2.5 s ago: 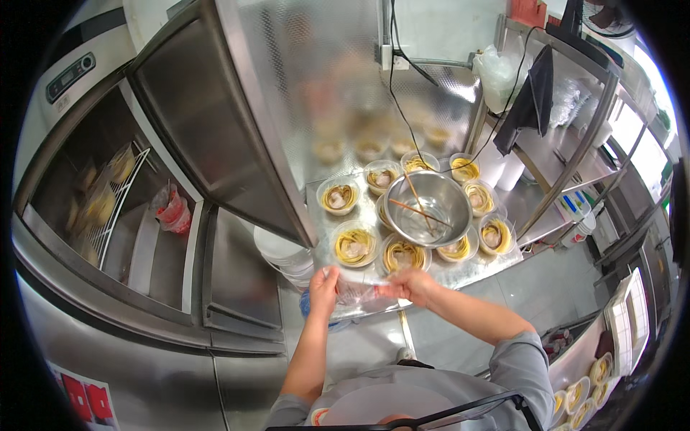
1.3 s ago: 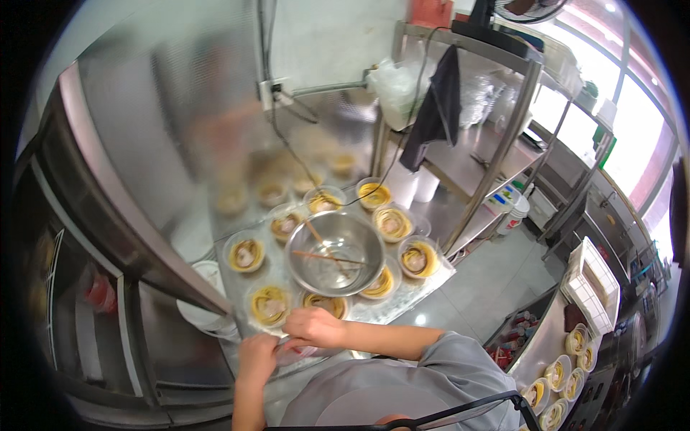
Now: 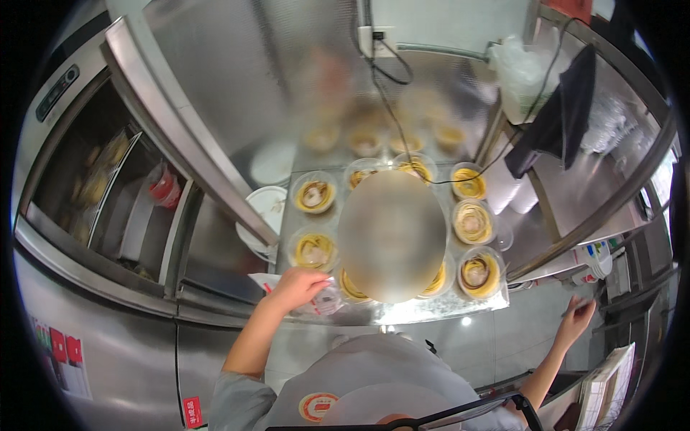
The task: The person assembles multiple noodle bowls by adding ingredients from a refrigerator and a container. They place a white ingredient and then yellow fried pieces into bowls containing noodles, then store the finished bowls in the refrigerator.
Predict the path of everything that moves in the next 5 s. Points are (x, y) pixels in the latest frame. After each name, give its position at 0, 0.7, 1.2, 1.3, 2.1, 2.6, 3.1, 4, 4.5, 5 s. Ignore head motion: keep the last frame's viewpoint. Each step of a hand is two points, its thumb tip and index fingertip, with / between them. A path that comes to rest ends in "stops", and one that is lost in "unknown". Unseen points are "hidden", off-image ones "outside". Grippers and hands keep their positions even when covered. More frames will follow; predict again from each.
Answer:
white and red plastic food packet: (307, 295) (302, 304) (298, 311) (298, 311) (307, 309) (308, 313) (309, 320) (407, 225) (409, 245) (405, 241)
metal scissors: hidden (359, 307) (305, 303) (305, 301) (293, 281) (584, 259) (565, 203) stops
cut strip of plastic packet: hidden hidden (315, 243) (319, 230) (313, 251) stops
left hand: (326, 285)/(326, 280) (324, 296)/(327, 291) (305, 245)/(305, 239) (314, 228)/(311, 210) (295, 304)/(294, 289) (290, 298)/(285, 300) (275, 299)/(276, 302) (371, 224)/(383, 221) (399, 225)/(399, 195) (402, 207)/(405, 203)
right hand: (574, 299)/(586, 295) (379, 307)/(381, 292) (311, 310)/(314, 300) (313, 312)/(315, 301) (312, 294)/(313, 288) (566, 251)/(562, 267) (581, 219)/(584, 215) (458, 205)/(446, 215) (414, 215)/(427, 214) (436, 214)/(443, 209)

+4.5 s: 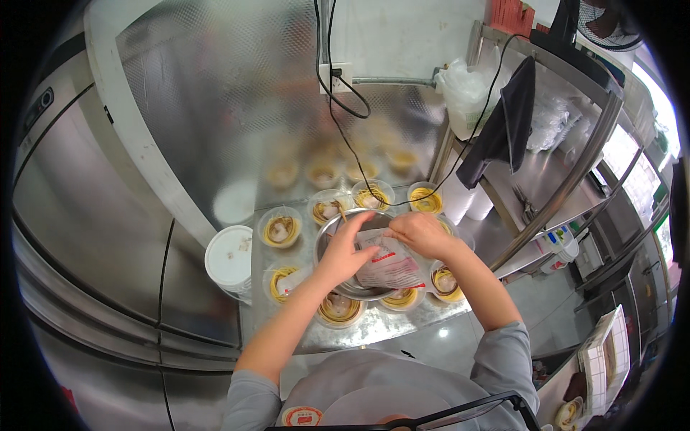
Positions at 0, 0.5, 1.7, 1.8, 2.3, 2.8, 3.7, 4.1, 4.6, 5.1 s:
white and red plastic food packet: (388, 262) (384, 259) (380, 290) (380, 291) (385, 290) (446, 315) (588, 307) (612, 267) (608, 236) (616, 253)
dark trash bin lid: hidden hidden hidden hidden hidden hidden hidden (621, 293) (621, 293) (596, 362)
pile of pale raw meat slices: hidden hidden (343, 262) (344, 263) (357, 269) stops
left hand: (375, 246)/(372, 219) (376, 230)/(378, 226) (371, 278)/(377, 273) (367, 275)/(371, 269) (328, 275)/(329, 265) (279, 255)/(276, 255) (565, 305)/(573, 304) (597, 276)/(599, 271) (597, 239)/(597, 232) (608, 251)/(608, 249)
right hand: (388, 235)/(399, 234) (407, 232)/(413, 227) (417, 332)/(403, 317) (423, 339)/(406, 321) (398, 299)/(402, 284) (453, 320)/(461, 308) (577, 313)/(582, 311) (604, 274)/(608, 274) (602, 302)/(601, 305) (570, 354)/(568, 355)

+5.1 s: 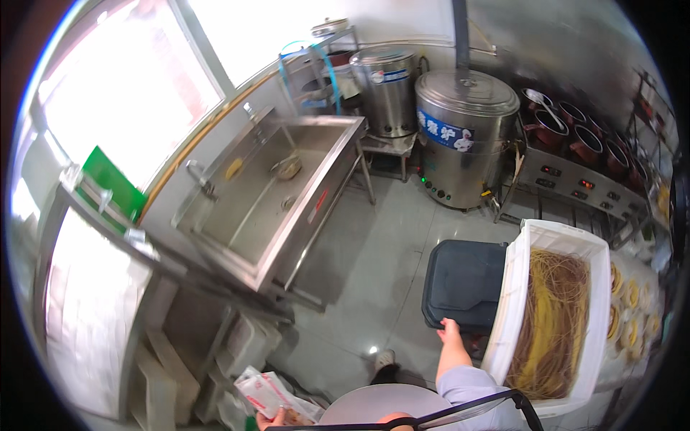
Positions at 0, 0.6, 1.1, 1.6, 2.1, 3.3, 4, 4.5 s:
white and red plastic food packet: (275, 397) (428, 291) hidden hidden hidden hidden hidden hidden
dark trash bin lid: (466, 284) (482, 268) (478, 295) hidden hidden hidden hidden hidden
left hand: (282, 408)/(272, 403) (421, 292)/(411, 284) (432, 285)/(424, 269) unknown
right hand: (442, 320)/(442, 321) (476, 336)/(473, 335) (462, 424)/(466, 424) (566, 387)/(577, 374) (564, 390)/(569, 373) unknown

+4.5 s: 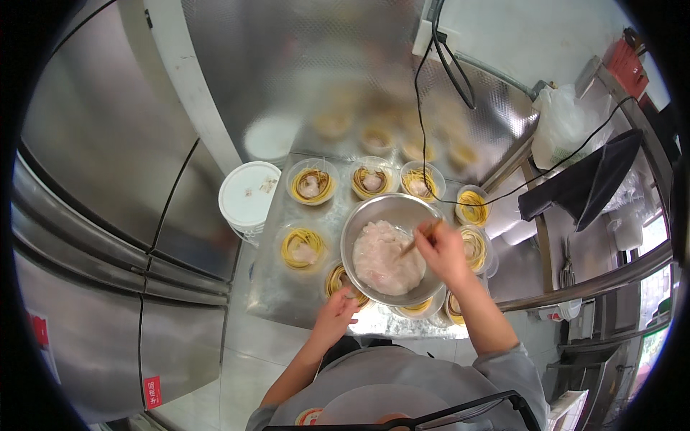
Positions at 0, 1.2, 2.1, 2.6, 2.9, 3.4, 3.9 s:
pair of wooden chopsticks: (418, 239) (413, 254) (432, 241) (506, 257) (496, 235) (432, 273) (414, 249)
pale raw meat slice: hidden hidden (380, 229) (482, 225) (477, 211) stops
left hand: (356, 303)/(352, 290) (383, 297)/(382, 291) (378, 297)/(380, 297) (373, 298)/(375, 294) (369, 297)/(370, 288) (375, 298)/(375, 294) (379, 295)/(379, 291)
right hand: (415, 237)/(419, 236) (414, 250)/(411, 257) (444, 238)/(439, 246) (515, 261)/(509, 265) (500, 233)/(494, 236) (429, 274)/(427, 276) (411, 251)/(410, 250)

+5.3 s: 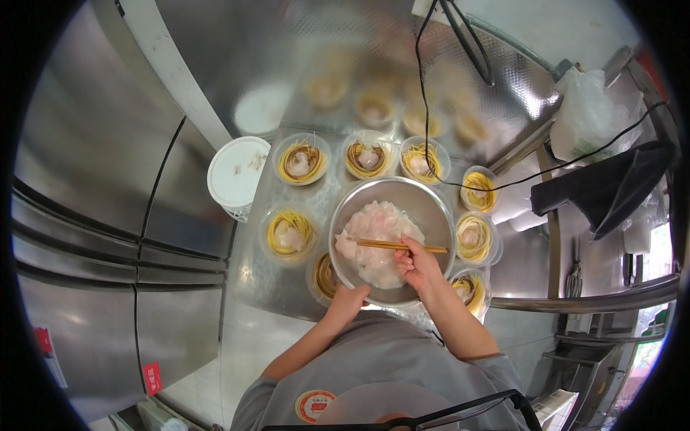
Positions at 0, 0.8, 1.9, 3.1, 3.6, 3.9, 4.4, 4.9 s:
stainless steel mixing bowl: (392, 241) (385, 242) (393, 250) (511, 320) (506, 284) (508, 284) (492, 269) (496, 278)
pair of wooden chopsticks: (397, 246) (495, 245) (406, 273) (506, 263) (506, 263) (506, 263) hidden hidden
pile of pale raw meat slices: (383, 244) (379, 246) (383, 250) (502, 319) (499, 294) (495, 285) (487, 270) hidden
pale raw meat slice: (345, 245) (488, 212) (480, 197) stops
left hand: (368, 287)/(370, 279) (358, 290)/(359, 285) (358, 291)/(362, 281) (446, 330)/(449, 321) (400, 332)/(401, 323) (394, 324)/(394, 316) (438, 312)/(428, 306) (436, 316)/(430, 301)
right hand: (404, 236)/(401, 242) (510, 249)/(506, 251) (440, 284)/(443, 282) (503, 350)/(506, 350) (499, 307)/(503, 311) (500, 276)/(508, 271) stops

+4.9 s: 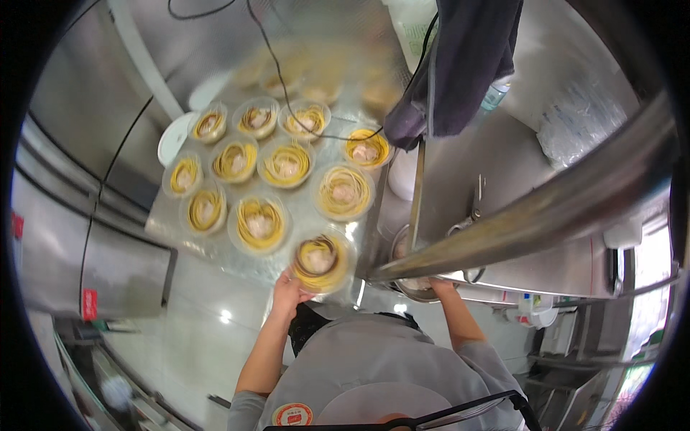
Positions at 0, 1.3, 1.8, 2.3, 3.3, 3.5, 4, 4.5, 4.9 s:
stainless steel mixing bowl: (418, 267) (407, 274) (407, 276) (417, 273) (423, 260) (423, 260) (423, 260) hidden hidden
plastic bowl of yellow and brown noodles: (321, 262) (333, 333) (335, 330) (354, 316) (330, 284) (345, 247) (379, 221) (379, 221) hidden
pile of pale raw meat slices: hidden (406, 271) (405, 273) (415, 272) (419, 264) (419, 264) (419, 264) hidden hidden
left hand: (300, 281)/(301, 264) (335, 366)/(323, 347) (340, 363)/(328, 346) (355, 347)/(346, 331) (322, 323)/(316, 310) (319, 289)/(319, 282) (206, 339)/(207, 333) (164, 360)/(166, 358) (166, 368)/(168, 367)
right hand: (427, 264)/(430, 260) (433, 251)/(435, 247) (431, 247)/(430, 245) (452, 258)/(445, 260) (425, 275)/(427, 271) (415, 308)/(419, 299) (227, 326)/(222, 316) (125, 247)/(123, 235) (111, 216)/(113, 204)

